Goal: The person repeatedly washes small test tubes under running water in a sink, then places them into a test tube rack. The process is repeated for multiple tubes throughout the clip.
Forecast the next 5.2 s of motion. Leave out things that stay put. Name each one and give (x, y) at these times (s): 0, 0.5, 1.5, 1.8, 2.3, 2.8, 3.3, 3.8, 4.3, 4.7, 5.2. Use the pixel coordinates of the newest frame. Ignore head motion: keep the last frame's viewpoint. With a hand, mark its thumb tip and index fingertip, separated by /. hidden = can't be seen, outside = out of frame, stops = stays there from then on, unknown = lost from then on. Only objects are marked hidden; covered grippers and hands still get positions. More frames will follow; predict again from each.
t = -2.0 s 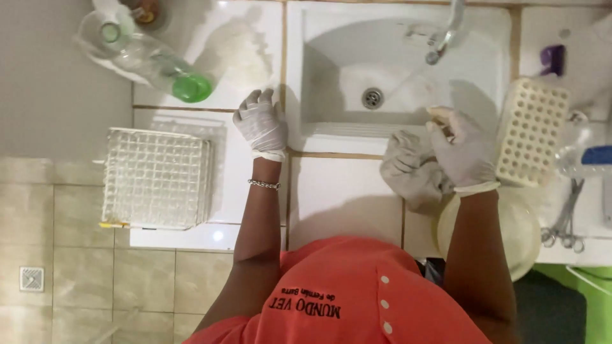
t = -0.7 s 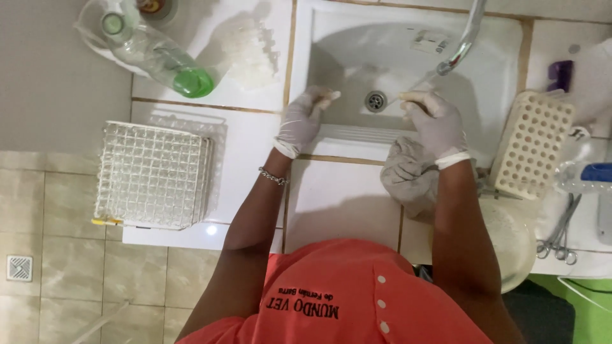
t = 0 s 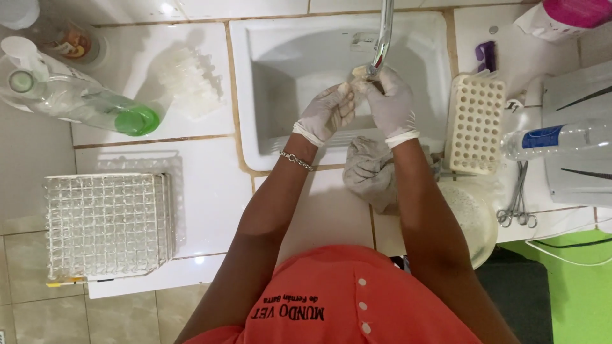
small clear test tube: (352, 84) (359, 83) (358, 78) (358, 74) (366, 97) (357, 96) (364, 84) (361, 79) (398, 65) (438, 67) (495, 77)
left hand: (347, 87)/(350, 86) (346, 77)/(350, 73) (374, 76)/(369, 64) (362, 73)/(359, 65) (352, 107)/(347, 101) (344, 105)/(346, 95) (363, 93)/(364, 78) (373, 74)/(366, 64) (368, 89)/(365, 81) (364, 100)/(367, 91) (354, 114)/(355, 108)
right hand: (354, 80)/(359, 72) (368, 94)/(370, 83) (352, 122)/(358, 113) (360, 119)/(362, 104) (366, 110)/(377, 89) (355, 102)/(359, 94) (359, 108)/(358, 106) (379, 75)/(378, 71) (398, 73)/(392, 63) (445, 63)/(453, 58) (492, 85)/(499, 79)

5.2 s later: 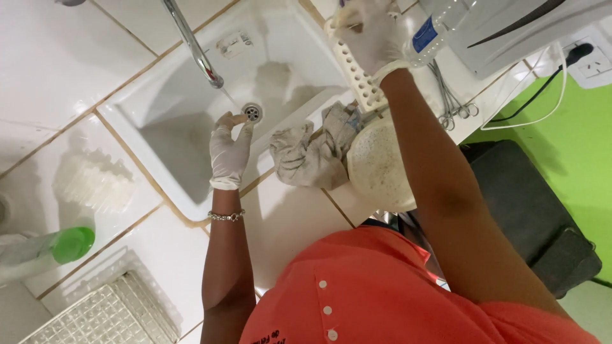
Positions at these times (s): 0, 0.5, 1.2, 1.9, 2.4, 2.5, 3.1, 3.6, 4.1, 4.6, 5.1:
small clear test tube: (336, 20) outside outside hidden hidden hidden hidden hidden hidden hidden hidden
small clear test tube: hidden hidden hidden hidden hidden hidden (220, 100) (230, 99) (232, 100) (231, 93) (231, 93)
left hand: (248, 126)/(247, 119) (234, 132)/(234, 125) (221, 143)/(219, 136) (126, 194)/(118, 185) (105, 195)/(92, 184) (103, 194)/(93, 184) (225, 105)/(225, 96) (233, 105)/(239, 100) (232, 104)/(238, 101) (235, 101)/(242, 96) (235, 103)/(241, 96)
right hand: (338, 29)/(341, 20) outside outside (243, 127)/(243, 119) (210, 142)/(210, 141) (211, 137)/(212, 137) (217, 101)/(213, 88) (225, 95)/(214, 90) (227, 97)/(214, 92) (226, 94)/(214, 84) (224, 96)/(217, 86)

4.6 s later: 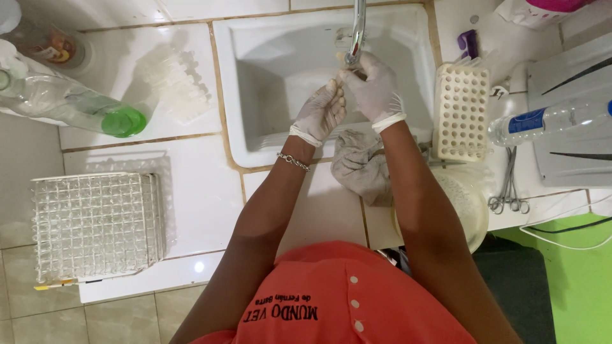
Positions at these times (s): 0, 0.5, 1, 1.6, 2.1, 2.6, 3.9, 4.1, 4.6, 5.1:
small clear test tube: (340, 75) (341, 74) (335, 72) (344, 76) (344, 77) (328, 73) (336, 72) (333, 74) (332, 78) (343, 87)
left hand: (333, 83)/(341, 82) (333, 85)/(340, 82) (327, 70)/(325, 62) (346, 74)/(345, 65) (340, 78)/(345, 64) (316, 80)/(313, 69) (330, 68)/(328, 60) (328, 58)/(333, 56) (326, 63)/(331, 56) (348, 88)/(342, 84)
right hand: (344, 72)/(339, 58) (343, 72)/(341, 61) (346, 82)/(342, 74) (341, 92)/(337, 88) (344, 94)/(335, 96) (342, 72)/(337, 66) (344, 80)/(339, 76) (349, 89)/(338, 84) (350, 100)/(341, 84) (334, 96)/(345, 68)

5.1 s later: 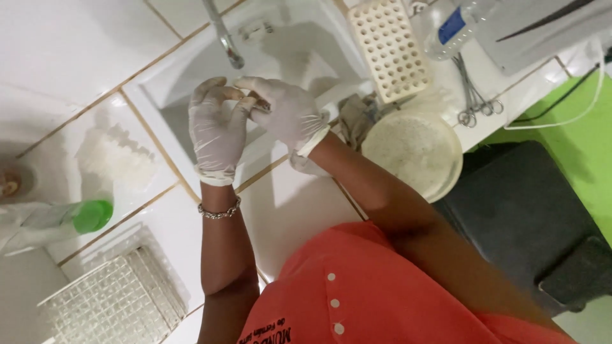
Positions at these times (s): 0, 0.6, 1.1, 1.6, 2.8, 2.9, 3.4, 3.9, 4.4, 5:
small clear test tube: (245, 98) (283, 92) (464, 39) (452, 57) hidden hidden hidden hidden hidden hidden
small clear test tube: hidden hidden hidden hidden hidden hidden (233, 109) (263, 91) (260, 88) (262, 80)
left hand: (250, 98)/(241, 97) (287, 106)/(284, 96) (256, 107)/(252, 96) (250, 111)/(244, 99) (160, 181)/(156, 176) (159, 181)/(156, 176) (236, 121)/(237, 114) (267, 95)/(268, 88) (264, 99)/(264, 95) (262, 83)/(257, 76)
right hand: (244, 110)/(237, 81) (284, 92)/(284, 76) (464, 46)/(460, 36) (452, 65)/(449, 57) (235, 115)/(232, 110) (232, 113)/(230, 110) (238, 100)/(238, 90) (250, 93)/(251, 82) (252, 83)/(253, 77) (269, 84)/(263, 82)

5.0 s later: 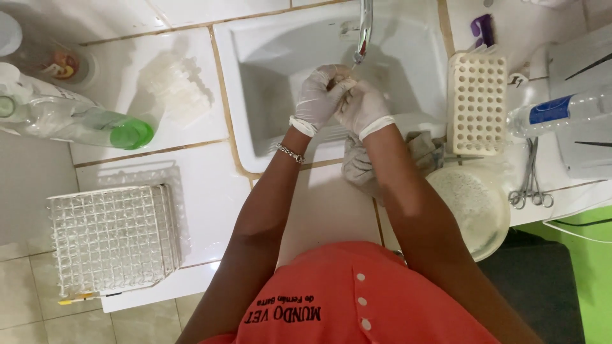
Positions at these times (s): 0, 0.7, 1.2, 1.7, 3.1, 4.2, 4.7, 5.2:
small clear test tube: (350, 78) (339, 74) (339, 74) (338, 82) (335, 78) (336, 82) (340, 84) (334, 77)
left hand: (352, 82)/(350, 73) (335, 65)/(339, 56) (325, 65)/(330, 56) (327, 85)/(334, 81) (323, 61)/(337, 57) (332, 98)/(335, 90) (332, 95)/(337, 88) (321, 85)/(322, 76)
right hand: (352, 85)/(346, 80) (348, 86)/(334, 90) (337, 94)/(336, 90) (343, 78)/(345, 71) (340, 105)/(340, 89) (345, 82)/(343, 72) stops

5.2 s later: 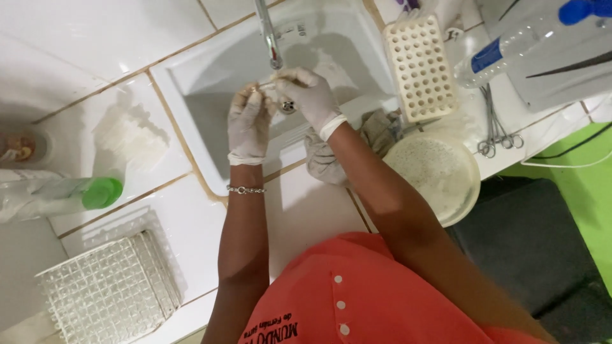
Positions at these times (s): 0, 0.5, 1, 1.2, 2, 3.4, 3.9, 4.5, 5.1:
small clear test tube: (267, 85) (276, 96) (299, 100) (321, 100) (430, 81) hidden hidden hidden hidden
small clear test tube: hidden hidden hidden hidden hidden hidden hidden (168, 154) (286, 87)
left hand: (258, 96)/(256, 87) (278, 96)/(271, 95) (299, 101)/(289, 91) (291, 108)/(284, 96) (240, 125)/(235, 117) (180, 160)/(176, 150) (173, 167)/(164, 159) (174, 158)/(167, 155) (289, 94)/(292, 88)
right hand: (276, 86)/(274, 79) (274, 106)/(266, 73) (305, 115)/(306, 100) (324, 115)/(327, 107) (429, 93)/(427, 94) (356, 95)/(356, 91) (265, 122)/(264, 119) (266, 113)/(266, 113) (281, 86)/(279, 75)

